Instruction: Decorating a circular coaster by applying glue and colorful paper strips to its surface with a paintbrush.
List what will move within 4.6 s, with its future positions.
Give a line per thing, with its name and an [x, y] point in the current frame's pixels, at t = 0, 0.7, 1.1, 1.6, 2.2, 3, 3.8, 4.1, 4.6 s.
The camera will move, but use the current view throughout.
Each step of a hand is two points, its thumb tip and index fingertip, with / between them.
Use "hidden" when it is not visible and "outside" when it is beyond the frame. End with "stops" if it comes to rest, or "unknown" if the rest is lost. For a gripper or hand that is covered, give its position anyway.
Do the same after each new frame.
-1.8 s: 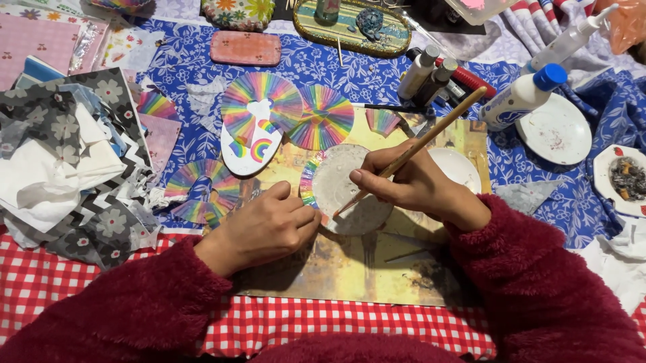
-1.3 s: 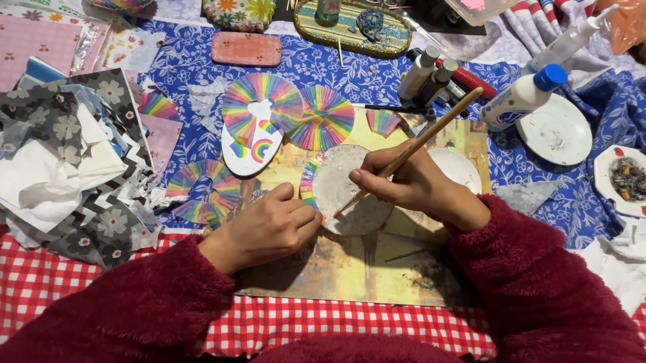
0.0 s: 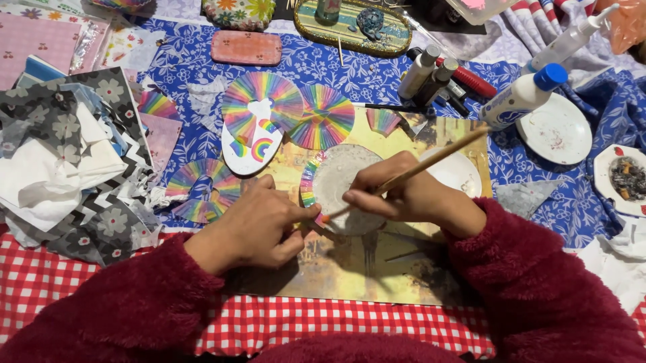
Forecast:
wooden paintbrush: [406, 174] [406, 174] [399, 171] [397, 171] [394, 174] [393, 170] [395, 160] stops
left hand: [302, 239]/[315, 214] [275, 172]/[287, 175] [280, 176]/[288, 178] [290, 204]/[303, 196] [288, 200]/[293, 198] [289, 199]/[295, 196] [291, 201]/[299, 196] [290, 202]/[297, 195] [298, 209]/[306, 188]
right hand: [349, 199]/[355, 200] [348, 194]/[352, 194] [344, 186]/[344, 185] [346, 188]/[345, 185] [344, 193]/[342, 189] [342, 186]/[341, 182] [345, 165]/[343, 165] [347, 160]/[347, 158] [347, 157]/[346, 155]

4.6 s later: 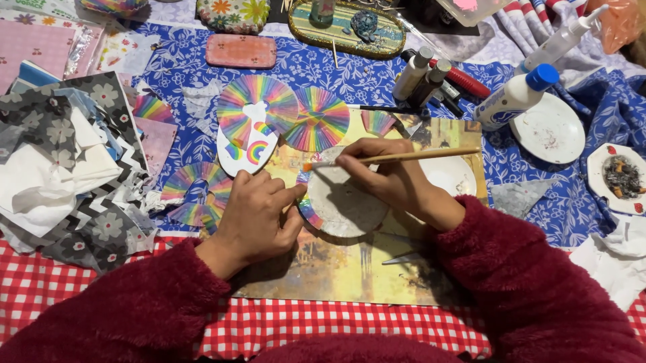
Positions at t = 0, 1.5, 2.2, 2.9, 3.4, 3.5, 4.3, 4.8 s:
wooden paintbrush: [392, 157] [395, 164] [530, 124] [539, 166] [539, 183] [544, 208] [529, 193] [498, 146]
left hand: [294, 211]/[302, 191] [283, 190]/[287, 177] [283, 191]/[286, 180] [284, 189]/[287, 178] [287, 186]/[287, 178] [287, 185]/[287, 178] [288, 184]/[288, 177] [311, 226]/[292, 233]
right hand: [342, 159]/[341, 157] [343, 161]/[342, 160] [444, 128]/[443, 120] [488, 166]/[482, 175] [510, 174]/[497, 173] [496, 199]/[490, 189] [519, 175]/[518, 182] [437, 166]/[431, 168]

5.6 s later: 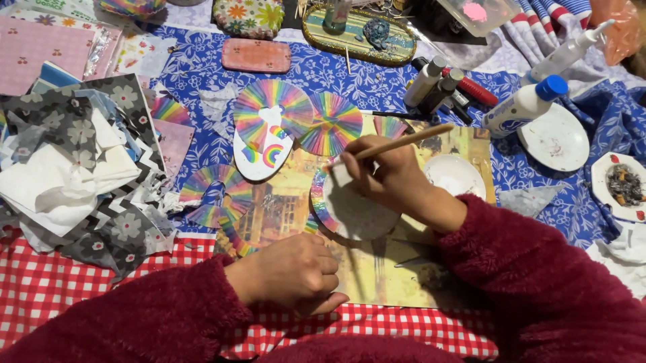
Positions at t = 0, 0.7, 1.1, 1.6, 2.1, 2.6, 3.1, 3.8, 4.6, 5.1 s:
wooden paintbrush: [389, 147] [386, 149] [387, 156] [379, 168] [379, 159] [380, 166] [382, 154] [385, 144] [377, 139] [387, 127]
right hand: [342, 160]/[346, 161] [340, 159]/[343, 160] [344, 191]/[346, 192] [337, 196]/[339, 195] [332, 186]/[334, 183] [339, 196]/[343, 195] [341, 200]/[345, 199] [337, 166]/[340, 165] [336, 155]/[339, 156] [346, 146]/[354, 148]

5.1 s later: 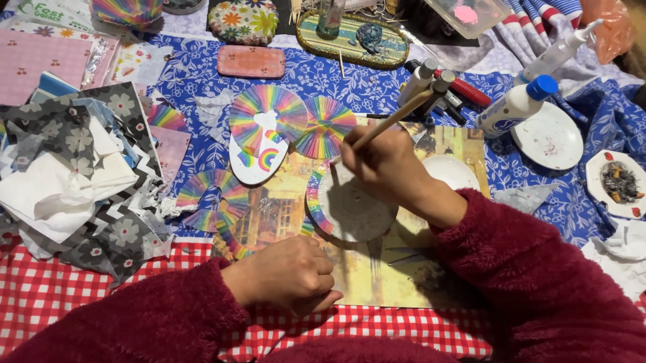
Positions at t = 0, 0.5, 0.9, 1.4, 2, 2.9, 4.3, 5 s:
wooden paintbrush: [382, 128] [376, 169] [371, 188] [409, 190] [393, 194] [414, 311] [456, 299] [484, 293]
curved rainbow paper strip: [307, 228] [307, 228] [307, 228] [306, 227] [289, 236] stops
left hand: [333, 296]/[310, 287] [309, 263]/[291, 262] [298, 209]/[284, 218] [305, 239]/[278, 222] [285, 258]/[264, 246] [281, 257]/[263, 247] stops
right hand: [342, 147]/[350, 149] [338, 199]/[341, 199] [337, 216]/[342, 214] [369, 223]/[374, 220] [371, 228]/[378, 222] [363, 273]/[371, 263] [397, 257]/[402, 251] [410, 253]/[414, 245]

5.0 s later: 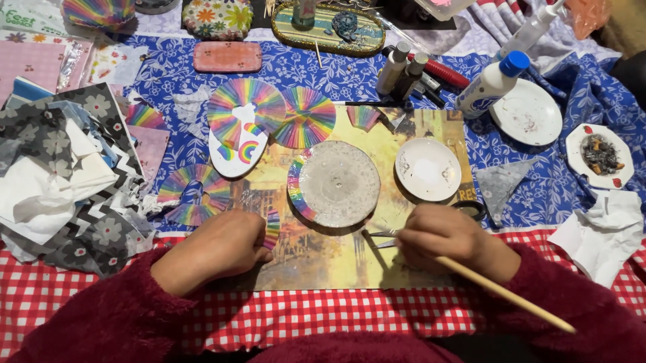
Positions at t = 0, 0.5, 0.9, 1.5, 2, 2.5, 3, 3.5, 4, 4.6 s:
wooden paintbrush: [467, 274] [477, 258] [465, 257] [469, 242] [481, 227] [490, 226] [385, 252] [414, 221] [417, 224] [371, 235]
curved rainbow paper strip: [272, 232] [271, 233] [270, 234] [270, 234] [270, 234] [270, 240] [344, 252] [346, 238] [358, 212] [334, 222]
left hand: [269, 257]/[252, 249] [269, 259]/[251, 249] [269, 259]/[250, 250] [269, 260]/[250, 250] [269, 260]/[250, 249] [268, 261]/[249, 250] [333, 271]/[326, 263] [327, 250]/[332, 235] [358, 225]/[362, 215] [322, 216]/[323, 211]
right hand: [394, 240]/[397, 231] [399, 230]/[402, 224] [397, 229]/[400, 223] [401, 218]/[404, 215] [411, 208]/[414, 208] [412, 206]/[414, 200] [352, 253]/[350, 215] [388, 218]/[402, 212] [374, 233]/[395, 200] [348, 229]/[361, 219]

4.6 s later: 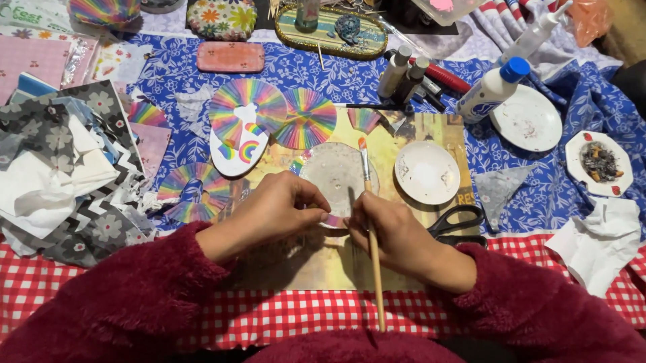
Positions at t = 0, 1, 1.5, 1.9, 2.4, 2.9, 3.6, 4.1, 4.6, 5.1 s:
wooden paintbrush: [372, 235] [371, 234] [363, 233] [360, 234] [358, 232] [355, 232] [359, 233] [365, 232] [389, 224] [385, 222]
curved rainbow paper strip: [336, 221] [332, 225] [329, 222] [328, 222] [327, 224] [333, 224] [330, 225] [339, 226] [347, 227] [349, 227]
left hand: [324, 214]/[325, 210] [315, 217]/[314, 214] [314, 212]/[309, 210] [314, 213]/[304, 206] [316, 214]/[304, 206] [312, 246]/[315, 223] [329, 269]/[319, 224] [331, 266]/[328, 223] stops
right hand: [349, 228]/[363, 219] [342, 228]/[364, 218] [339, 228]/[356, 211] [337, 227]/[357, 211] [335, 226]/[355, 210] [334, 228]/[352, 210] [338, 228]/[352, 212] [344, 227]/[358, 209] [368, 221]/[382, 204] [373, 217]/[382, 199]

